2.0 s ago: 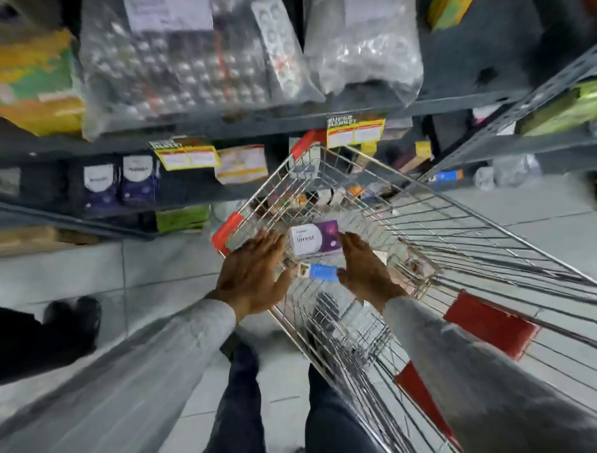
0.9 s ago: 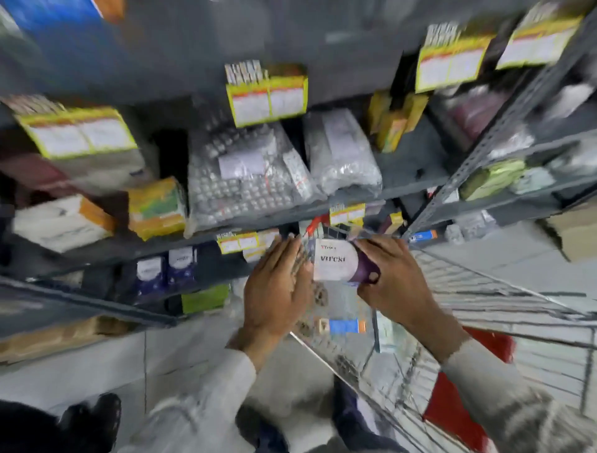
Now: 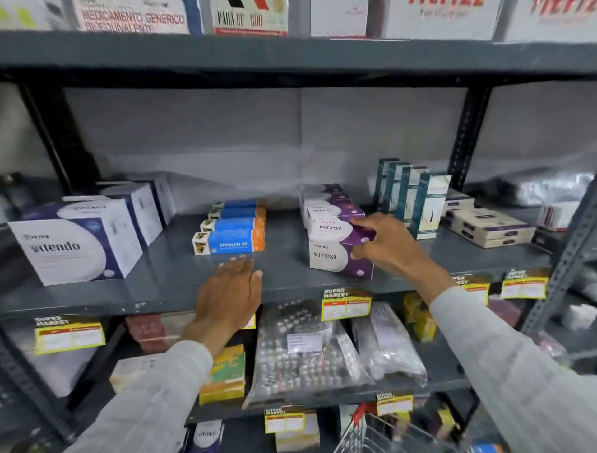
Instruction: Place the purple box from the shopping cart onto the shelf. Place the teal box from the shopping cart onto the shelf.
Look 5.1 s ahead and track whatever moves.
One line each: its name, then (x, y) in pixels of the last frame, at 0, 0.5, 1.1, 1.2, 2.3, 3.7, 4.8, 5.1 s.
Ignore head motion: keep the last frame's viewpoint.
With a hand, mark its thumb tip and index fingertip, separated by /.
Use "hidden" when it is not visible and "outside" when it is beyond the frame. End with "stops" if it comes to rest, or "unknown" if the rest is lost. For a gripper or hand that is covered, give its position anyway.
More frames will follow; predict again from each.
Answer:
teal and white box: outside outside outside outside outside (481, 374) (437, 211) (438, 216)
left hand: (255, 272)/(249, 262) (257, 271)/(250, 260) (340, 355)/(337, 326) (356, 391)/(351, 361) outside (387, 361)/(383, 327) (295, 264)/(289, 254) (296, 262)/(289, 251)
right hand: (352, 253)/(352, 218) (354, 247)/(352, 218) (419, 335)/(410, 317) (428, 362)/(418, 344) outside (476, 423)/(496, 376) (416, 240)/(453, 223) (424, 248)/(461, 224)

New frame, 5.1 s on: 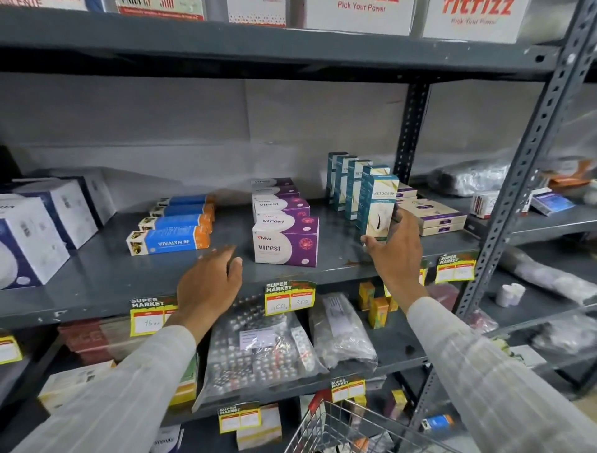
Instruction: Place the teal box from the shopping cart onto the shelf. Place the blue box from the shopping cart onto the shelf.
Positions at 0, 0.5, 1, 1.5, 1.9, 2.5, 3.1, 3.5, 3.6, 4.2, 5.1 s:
blue and orange Vivalyn box: outside outside outside outside outside (328, 370) (170, 254) (168, 260) (167, 260) (162, 262) (161, 262)
left hand: (235, 258)/(232, 247) (296, 425)/(300, 400) outside outside outside (244, 355)/(243, 325) (89, 278)/(92, 266) (98, 275)/(98, 260) stops
right hand: (364, 239)/(396, 214) (365, 399)/(365, 378) outside outside outside (344, 392)/(357, 366) (183, 260)/(189, 239) (187, 267)/(189, 237) (193, 263)/(192, 241) (192, 258)/(187, 249) (190, 261)/(187, 247)

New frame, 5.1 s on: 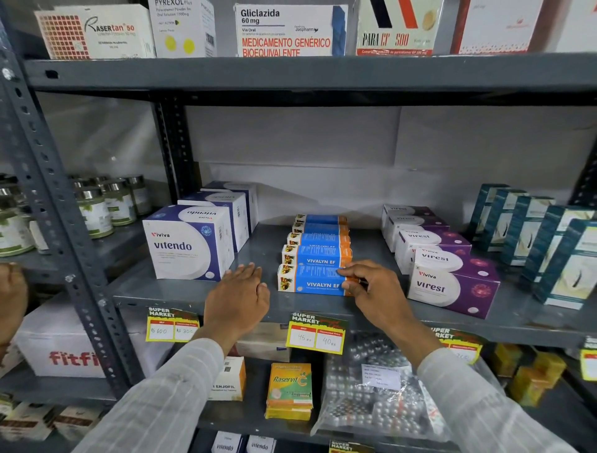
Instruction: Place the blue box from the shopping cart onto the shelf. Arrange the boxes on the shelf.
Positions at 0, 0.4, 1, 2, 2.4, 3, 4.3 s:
teal and white box: (569, 264) (569, 264) (569, 264) (569, 264) (569, 264) (569, 264) (592, 257)
left hand: (265, 283)/(260, 268) (265, 283)/(259, 269) (264, 283)/(259, 268) (266, 282)/(260, 267) (265, 282)/(259, 268) (411, 293)/(406, 278) (419, 307)/(401, 289)
right hand: (345, 284)/(341, 269) (343, 285)/(339, 267) (412, 284)/(485, 261) (410, 284)/(468, 261) (410, 284)/(469, 261) (539, 295)/(571, 264) (571, 291)/outside

